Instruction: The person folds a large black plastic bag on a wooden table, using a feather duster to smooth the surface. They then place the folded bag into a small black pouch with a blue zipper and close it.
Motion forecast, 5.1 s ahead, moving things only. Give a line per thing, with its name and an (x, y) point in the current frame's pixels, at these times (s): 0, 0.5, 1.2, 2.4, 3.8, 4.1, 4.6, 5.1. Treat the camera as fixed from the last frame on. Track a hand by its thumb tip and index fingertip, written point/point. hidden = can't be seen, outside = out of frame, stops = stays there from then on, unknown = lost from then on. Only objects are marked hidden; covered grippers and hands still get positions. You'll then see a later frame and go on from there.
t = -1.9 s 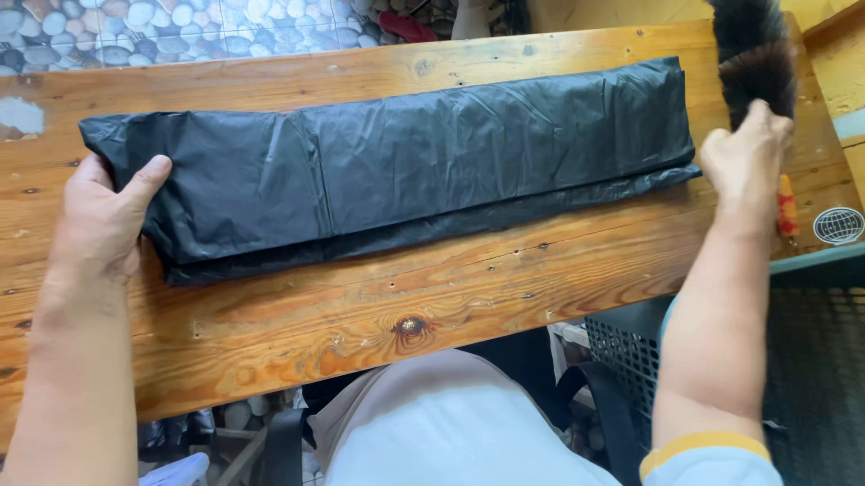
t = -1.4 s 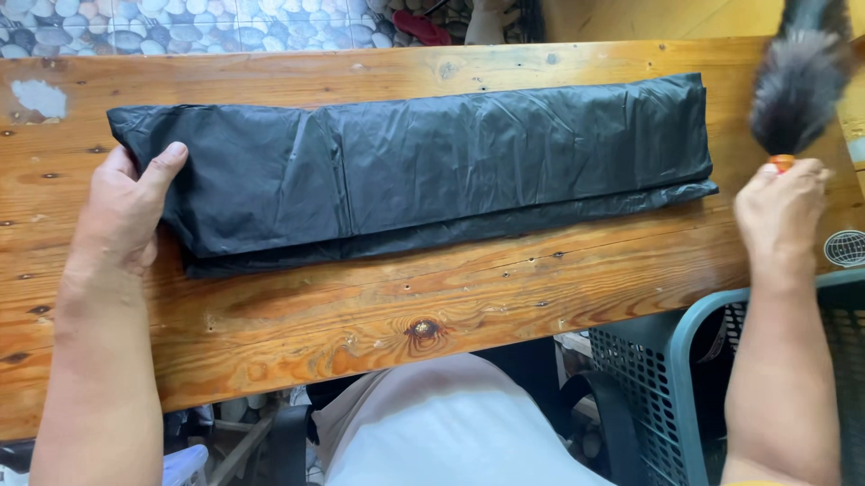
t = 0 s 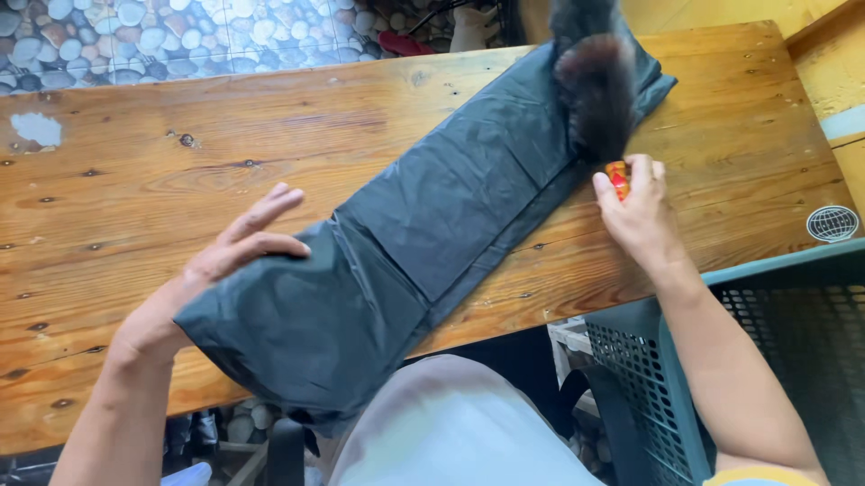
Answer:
large black plastic bag: (426, 232) (470, 247) (458, 197) (407, 166) (406, 231) (408, 236) (418, 198) (406, 198)
feather duster with orange handle: (595, 81) (412, 70) (482, 85) (491, 176) (753, 137) (609, 154) (509, 178) (471, 229)
left hand: (278, 284)/(307, 255) (483, 385)/(483, 350) (611, 231)/(597, 205) (271, 152)/(243, 128) (257, 380)/(257, 375) (300, 390)/(288, 296) (335, 330)/(312, 250) (296, 307)/(271, 250)
right hand: (600, 178)/(625, 162) (469, 152)/(477, 122) (563, 168)/(571, 136) (559, 276)/(559, 236) (720, 226)/(728, 202) (635, 273)/(656, 256) (538, 319)/(550, 281) (506, 365)/(511, 311)

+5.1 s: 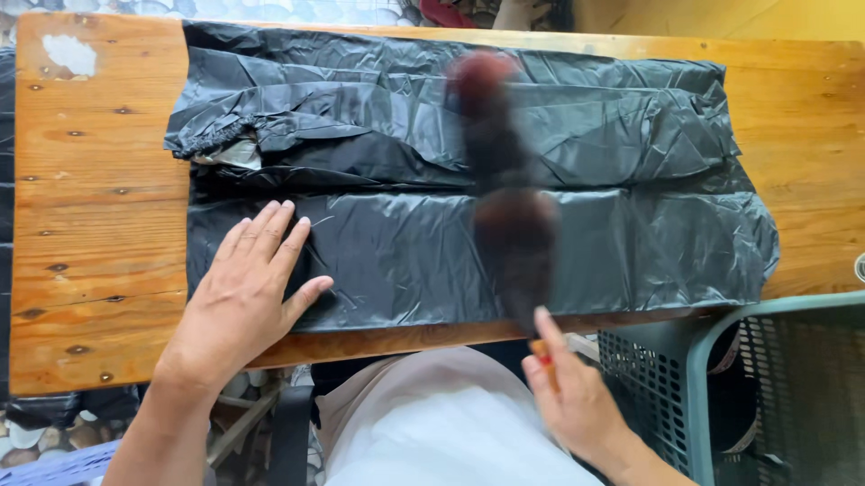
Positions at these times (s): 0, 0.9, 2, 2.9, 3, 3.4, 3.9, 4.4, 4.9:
large black plastic bag: (453, 182) (480, 188) (485, 191) (488, 184) (489, 185) (494, 181) (488, 180) stops
feather duster with orange handle: (511, 223) (633, 232) (780, 212) (641, 230) (492, 244) (438, 234) (600, 220) (690, 237) (721, 212)
left hand: (325, 284)/(305, 221) (342, 160)/(328, 144) (506, 153)/(500, 133) (445, 282)/(424, 204) (428, 282)/(402, 210) (343, 262)/(300, 215) (310, 219)/(286, 198) (397, 122)/(379, 66) (420, 94)/(396, 62)
right hand: (530, 367)/(542, 313) (618, 353)/(614, 328) (703, 343)/(688, 332) (593, 363)/(599, 338) (547, 384)/(545, 342) (502, 377)/(499, 332) (575, 351)/(580, 329) (631, 349)/(639, 337) (664, 339)/(671, 325)

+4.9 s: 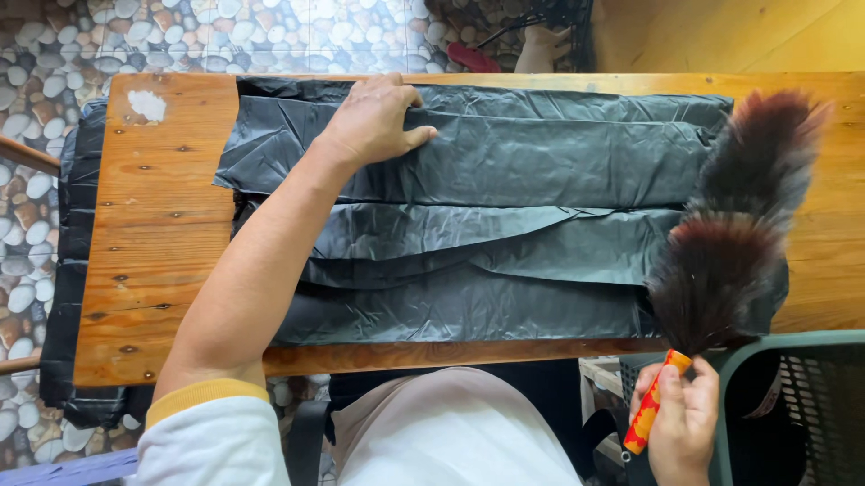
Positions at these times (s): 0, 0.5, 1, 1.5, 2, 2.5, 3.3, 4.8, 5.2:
large black plastic bag: (493, 213) (486, 214) (481, 217) (476, 218) (475, 222) (504, 210) (472, 212) (495, 219) (492, 218)
feather duster with orange handle: (727, 243) (806, 245) (836, 257) (560, 280) (608, 248) (472, 212) (584, 205) (727, 212) (652, 215)
left hand: (434, 134)/(413, 107) (435, 171)/(412, 177) (420, 253)/(428, 253) (413, 267)/(427, 263) (417, 281)/(427, 256) (439, 332)/(408, 263) (435, 327)/(406, 266) (382, 232)/(392, 224) (394, 192)/(411, 174)
right hand: (674, 370)/(683, 357) (724, 370)/(730, 361) (755, 384)/(763, 366) (687, 425)/(646, 394) (629, 379)/(619, 363) (469, 349)/(466, 337) (597, 315)/(586, 309) (676, 369)/(670, 340) (635, 365)/(630, 335)

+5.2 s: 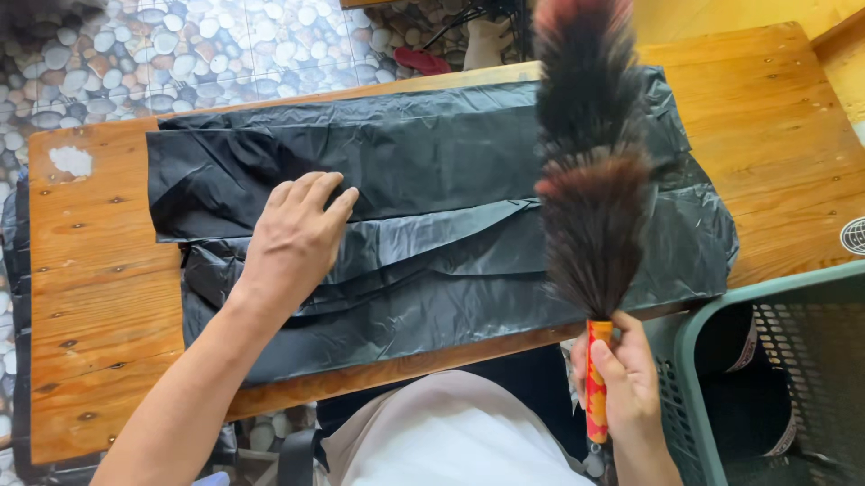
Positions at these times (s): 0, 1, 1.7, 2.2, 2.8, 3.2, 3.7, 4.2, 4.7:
large black plastic bag: (439, 223) (445, 223) (450, 213) (455, 194) (449, 204) (450, 208) (437, 221) stops
feather duster with orange handle: (592, 196) (601, 201) (490, 255) (487, 254) (360, 307) (424, 268) (780, 239) (510, 205) (671, 187)
left hand: (337, 212)/(351, 191) (380, 206)/(385, 175) (383, 101)/(354, 113) (383, 65)/(364, 52) (392, 77)/(380, 66) (389, 94)/(368, 88) (392, 139)/(368, 139) (387, 275)/(371, 209) (364, 275)/(378, 255)
right hand: (598, 345)/(591, 316) (602, 337)/(595, 316) (587, 391)/(563, 361) (547, 367)/(536, 357) (427, 372)/(420, 372) (510, 368)/(494, 354) (697, 351)/(688, 338) (566, 318)/(556, 311) (643, 320)/(631, 304)

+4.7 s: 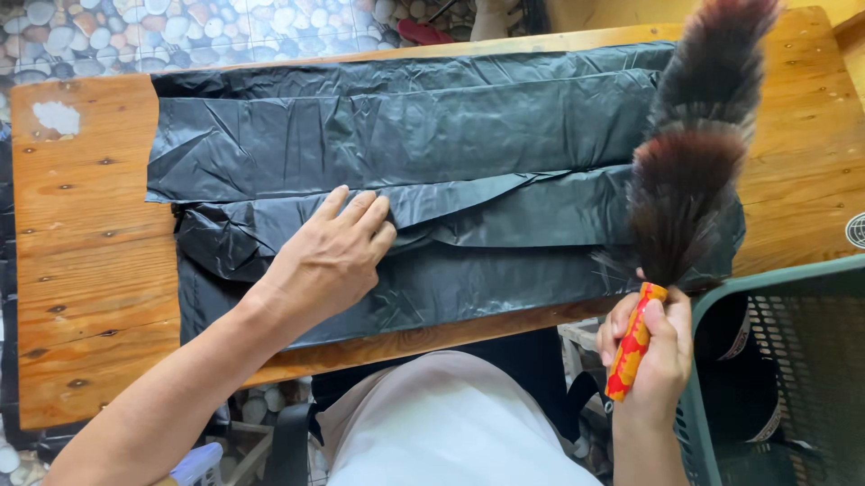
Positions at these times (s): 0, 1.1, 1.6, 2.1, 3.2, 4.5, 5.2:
large black plastic bag: (439, 196) (451, 198) (450, 190) (450, 190) (428, 124) (418, 130) (401, 80)
feather duster with orange handle: (689, 169) (645, 181) (361, 223) (409, 243) (614, 165) (608, 177) (700, 162)
left hand: (366, 250)/(382, 229) (245, 90)/(223, 86) (123, 84)/(125, 108) (370, 218)/(337, 231) (391, 80)/(364, 50) (441, 104)/(413, 59) (446, 54)/(456, 64)
right hand: (651, 304)/(639, 288) (602, 309)/(606, 296) (464, 332)/(456, 309) (508, 346)/(496, 326) (589, 333)/(594, 302) (602, 304)/(598, 287) (645, 307)/(646, 291)

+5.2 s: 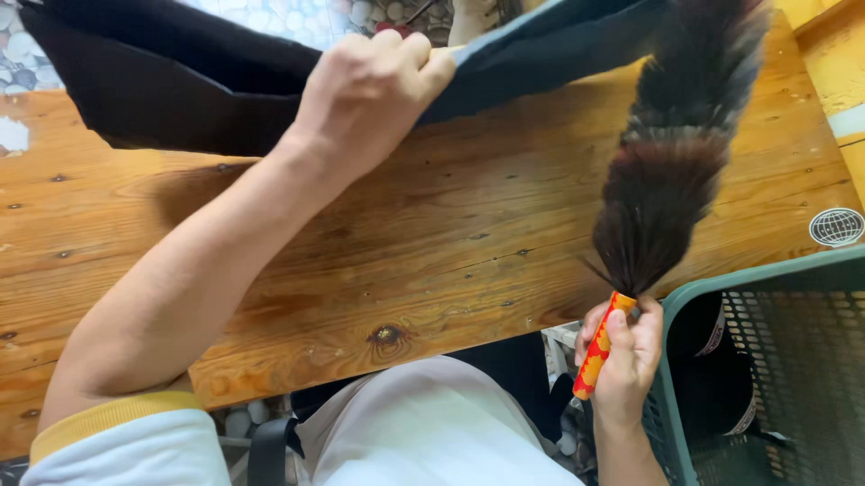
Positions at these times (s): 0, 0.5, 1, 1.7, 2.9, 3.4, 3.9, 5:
large black plastic bag: (372, 88) (376, 159) (378, 162) (407, 155) (407, 155) (392, 158) (387, 160) (408, 130)
feather duster with orange handle: (669, 169) (625, 178) (573, 176) (271, 246) (280, 310) (652, 164) (506, 157) (760, 99)
left hand: (413, 63)/(423, 74) (410, 204)/(409, 216) (391, 279)/(361, 215) (158, 271)/(109, 226) (246, 48)/(225, 19) (339, 112)/(319, 71) (398, 124)/(379, 89) (409, 93)/(404, 82)
right hand: (619, 313)/(620, 297) (585, 326)/(586, 307) (538, 312)/(539, 301) (392, 352)/(377, 335) (403, 381)/(391, 359) (617, 281)/(612, 276) (555, 293)/(560, 257) (752, 198)/(771, 179)

